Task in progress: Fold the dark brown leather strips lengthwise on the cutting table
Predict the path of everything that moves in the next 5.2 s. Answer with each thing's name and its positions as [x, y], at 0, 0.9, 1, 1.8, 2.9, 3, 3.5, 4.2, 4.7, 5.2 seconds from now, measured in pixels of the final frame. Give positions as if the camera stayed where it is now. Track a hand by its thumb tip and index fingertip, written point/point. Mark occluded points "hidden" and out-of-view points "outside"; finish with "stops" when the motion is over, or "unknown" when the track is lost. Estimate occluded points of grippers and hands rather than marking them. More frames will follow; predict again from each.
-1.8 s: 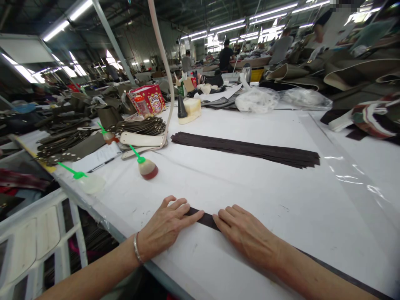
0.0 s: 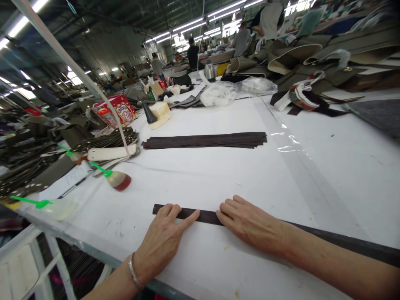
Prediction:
dark brown leather strip: [262, 225] [261, 222] [260, 222] [245, 231] [251, 234] [249, 234] [250, 233] [249, 232] [249, 232] [245, 230]
left hand: [177, 224]/[200, 210] [193, 223]/[213, 216] [192, 222]/[213, 216] [195, 223]/[210, 212] [195, 225]/[221, 218] [198, 224]/[223, 217] [218, 230]/[236, 218] [218, 236]/[245, 222] [225, 235]/[248, 226] [237, 238]/[267, 229]
right hand: [228, 218]/[225, 222] [256, 222]/[247, 224] [257, 222]/[248, 224] [235, 224]/[227, 226] [254, 230]/[250, 232] [256, 229]/[248, 231] [262, 230]/[249, 231] [285, 243]/[272, 241] [298, 246]/[279, 238] [310, 251]/[294, 245]

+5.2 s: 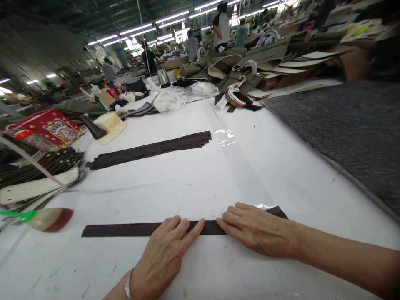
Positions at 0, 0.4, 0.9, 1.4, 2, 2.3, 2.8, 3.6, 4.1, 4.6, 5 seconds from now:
dark brown leather strip: [186, 227] [185, 228] [181, 231] [182, 232] [183, 235] [183, 232] [183, 232] [192, 233] [192, 232] [186, 232] [171, 234]
left hand: [182, 238]/[205, 220] [183, 238]/[209, 221] [192, 237]/[214, 224] [202, 233]/[227, 221] [214, 235]/[238, 223] [219, 232]/[242, 224] [231, 235]/[256, 222] [235, 237]/[268, 223] [236, 238]/[268, 223] [237, 240]/[264, 224] [240, 240]/[251, 223]
right hand: [230, 228]/[223, 227] [241, 228]/[235, 228] [249, 228]/[243, 228] [263, 230]/[254, 228] [276, 230]/[264, 226] [284, 231]/[269, 226] [298, 233]/[279, 226] [314, 231]/[287, 220] [314, 233]/[289, 227] [301, 238]/[272, 223] [289, 243]/[263, 225]

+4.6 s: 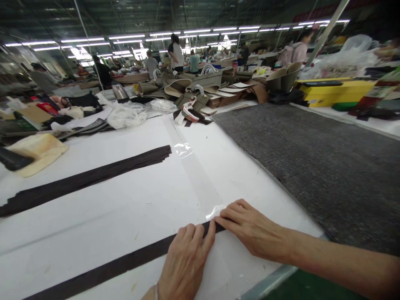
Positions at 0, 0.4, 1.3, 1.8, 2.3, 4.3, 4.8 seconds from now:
dark brown leather strip: [140, 257] [123, 266] [114, 260] [108, 259] [115, 194] hidden hidden
left hand: [193, 245]/[213, 222] [195, 245]/[203, 224] outside/[60, 269] [13, 299]/[28, 276] [21, 221]/[25, 220] unknown
right hand: [236, 225]/[217, 219] [227, 232]/[209, 223] unknown

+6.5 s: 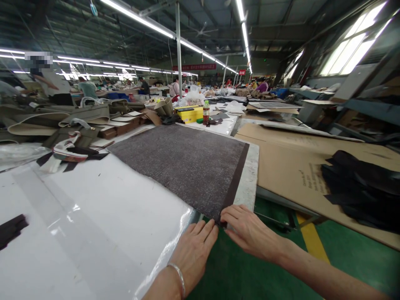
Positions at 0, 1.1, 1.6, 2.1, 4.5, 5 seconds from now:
dark brown leather strip: [237, 174] hidden hidden [220, 110] outside outside
left hand: [200, 248]/[218, 228] [204, 253]/[219, 223] [206, 252]/[218, 223] [167, 222]/[175, 216] unknown

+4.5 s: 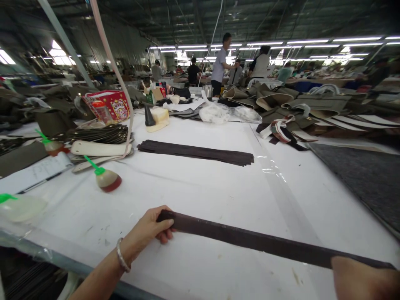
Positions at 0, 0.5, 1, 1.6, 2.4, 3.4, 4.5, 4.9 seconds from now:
dark brown leather strip: [259, 242] [264, 244] [240, 235] [221, 230] [214, 227] [213, 226] [212, 226] [220, 225]
left hand: [178, 220]/[174, 222] [177, 220]/[174, 222] [177, 223]/[174, 223] [154, 231]/[166, 217] [156, 236]/[162, 222] [154, 235]/[162, 221] [148, 237]/[159, 223] [154, 231]/[162, 225]

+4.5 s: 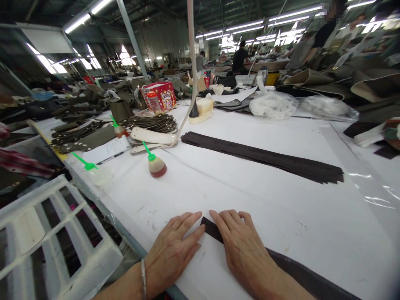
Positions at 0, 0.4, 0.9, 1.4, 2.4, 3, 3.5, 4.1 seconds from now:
dark brown leather strip: [284, 265] [298, 269] [320, 279] [330, 288] [319, 289] outside outside outside
left hand: [193, 240]/[206, 228] [201, 238]/[209, 233] [207, 238]/[220, 226] [207, 240]/[220, 226] [211, 239]/[230, 230] [221, 243]/[240, 237] [252, 281]/[267, 269] [244, 261]/[263, 255]
right hand: [229, 236]/[210, 213] [227, 233]/[218, 234] [236, 242]/[234, 246] [248, 248]/[240, 247] [259, 257]/[249, 258] [284, 271]/[274, 268] [272, 257]/[267, 262] [271, 260]/[266, 257]

